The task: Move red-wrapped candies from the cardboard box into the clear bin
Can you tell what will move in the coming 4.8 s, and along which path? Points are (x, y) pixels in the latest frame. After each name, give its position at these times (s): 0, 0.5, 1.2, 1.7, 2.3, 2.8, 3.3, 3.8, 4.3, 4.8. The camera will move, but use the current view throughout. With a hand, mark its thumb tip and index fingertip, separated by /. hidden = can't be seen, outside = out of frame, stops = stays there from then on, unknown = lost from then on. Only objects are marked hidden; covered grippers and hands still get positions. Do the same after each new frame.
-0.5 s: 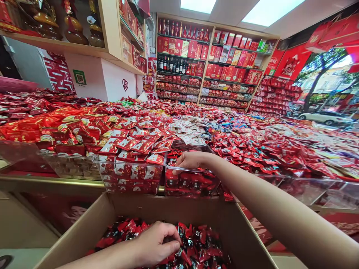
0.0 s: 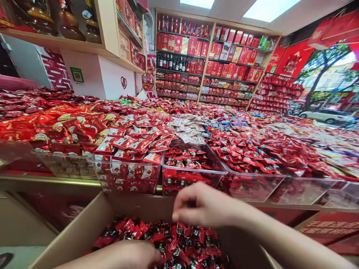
red and black wrapped candy: hidden hidden (179, 212) (209, 155) hidden hidden hidden hidden hidden hidden
red and black wrapped candy: hidden hidden hidden hidden hidden hidden hidden hidden (175, 224) (169, 246)
left hand: outside outside/(160, 267) (174, 209)/(177, 218) (174, 228)/(176, 228) (171, 230)/(174, 230) (171, 232)/(173, 232) (171, 235)/(173, 235) (169, 236)/(173, 235) (181, 249)/(185, 218) (175, 260)/(183, 224)
right hand: (177, 217)/(174, 217) outside/(176, 260) (181, 223)/(182, 214) (219, 158)/(211, 154) (213, 170)/(208, 171) (219, 170)/(213, 173) (208, 180)/(207, 178) (207, 180)/(205, 178) (192, 212)/(189, 218) (172, 263)/(166, 249)

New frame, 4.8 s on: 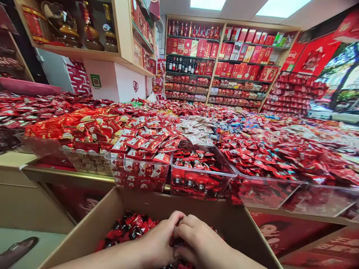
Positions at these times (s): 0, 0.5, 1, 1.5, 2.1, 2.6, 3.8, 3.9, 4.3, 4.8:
red and black wrapped candy: (176, 241) (210, 185) (217, 166) hidden hidden hidden hidden hidden hidden hidden
left hand: (181, 255)/(190, 222) (183, 230)/(187, 204) (181, 230)/(186, 213) (181, 228)/(186, 216) (182, 232)/(187, 224) (182, 233)/(187, 229) (180, 244)/(184, 240) stops
right hand: (179, 257)/(173, 243) (219, 194)/(214, 183) (222, 169)/(222, 168) (220, 171)/(216, 173) (227, 168)/(221, 172) (217, 175)/(212, 174) (194, 179)/(195, 176) (194, 179)/(196, 176) (189, 169)/(187, 169) (183, 174)/(182, 172)

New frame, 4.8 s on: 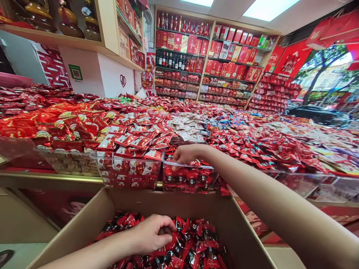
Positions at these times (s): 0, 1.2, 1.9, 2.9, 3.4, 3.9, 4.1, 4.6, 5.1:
red and black wrapped candy: hidden hidden hidden (194, 209) (211, 161) hidden hidden hidden hidden
left hand: (173, 237)/(177, 235) (172, 239)/(176, 237) outside (187, 223)/(183, 227) (187, 214)/(191, 211) (207, 168)/(205, 167) (208, 172)/(202, 170) (206, 175)/(203, 173) (199, 175)/(196, 172)
right hand: (175, 170)/(174, 168) (200, 172)/(199, 168) (207, 267)/(199, 250) (201, 201)/(195, 200) (217, 158)/(210, 161) (214, 162)/(207, 163) (218, 161)/(210, 162) (223, 169)/(217, 167) (221, 179)/(217, 168)

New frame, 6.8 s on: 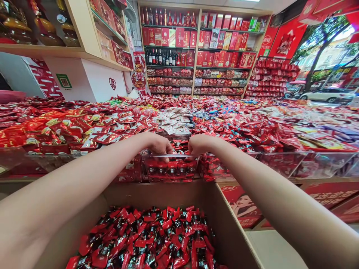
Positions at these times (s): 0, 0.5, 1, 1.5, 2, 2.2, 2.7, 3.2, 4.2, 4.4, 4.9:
red and black wrapped candy: hidden hidden hidden (159, 203) (159, 194) (156, 194) (155, 196) (164, 139) hidden hidden hidden
left hand: (169, 161)/(171, 158) (163, 249)/(160, 250) (151, 236)/(161, 225) (158, 209)/(164, 191) (156, 189)/(160, 188) (156, 190)/(158, 191) (155, 205)/(162, 193) (157, 224)/(166, 219) (147, 241)/(158, 230) (140, 249)/(151, 232) (139, 237)/(146, 225)
right hand: (192, 160)/(192, 156) (180, 216)/(176, 206) (189, 247)/(178, 231) (159, 212)/(159, 202) (164, 188)/(164, 189) (163, 205)/(160, 186) (163, 193)/(160, 194) (167, 144)/(167, 144) (148, 156)/(159, 162) (148, 152)/(156, 158) (149, 154)/(157, 159)

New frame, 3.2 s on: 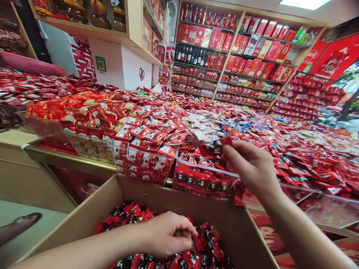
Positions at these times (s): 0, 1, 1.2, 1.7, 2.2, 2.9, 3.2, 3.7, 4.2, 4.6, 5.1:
red and black wrapped candy: hidden hidden hidden hidden hidden (195, 206) (193, 200) (191, 200) (209, 140) (187, 149) (184, 156)
left hand: (190, 246)/(198, 240) (174, 262)/(183, 248) (162, 266)/(170, 244) (158, 247)/(162, 232) (143, 240)/(148, 231) (194, 207)/(186, 205) (193, 201)/(190, 194) (191, 203)/(189, 208) (184, 195)/(187, 208) (182, 195)/(184, 206) (184, 200)/(184, 210)
right hand: (221, 154)/(216, 153) (185, 160)/(192, 167) (186, 155)/(189, 162) (185, 157)/(188, 163) (187, 153)/(191, 159) (191, 223)/(188, 217) (202, 201)/(191, 214) (196, 206)/(193, 206) (211, 146)/(212, 143) (188, 152)/(191, 152) (188, 159)/(186, 160)

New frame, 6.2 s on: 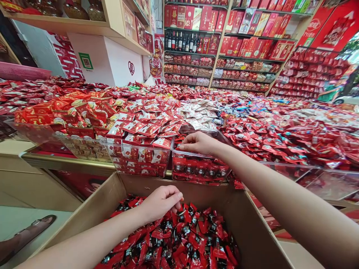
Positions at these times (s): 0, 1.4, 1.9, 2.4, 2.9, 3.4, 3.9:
red and black wrapped candy: hidden hidden hidden hidden (204, 206) (198, 204) (224, 167)
left hand: (182, 194)/(183, 202) outside outside (187, 260)/(190, 245) (200, 209)/(198, 204) (198, 205)/(196, 204) (189, 202)/(193, 204)

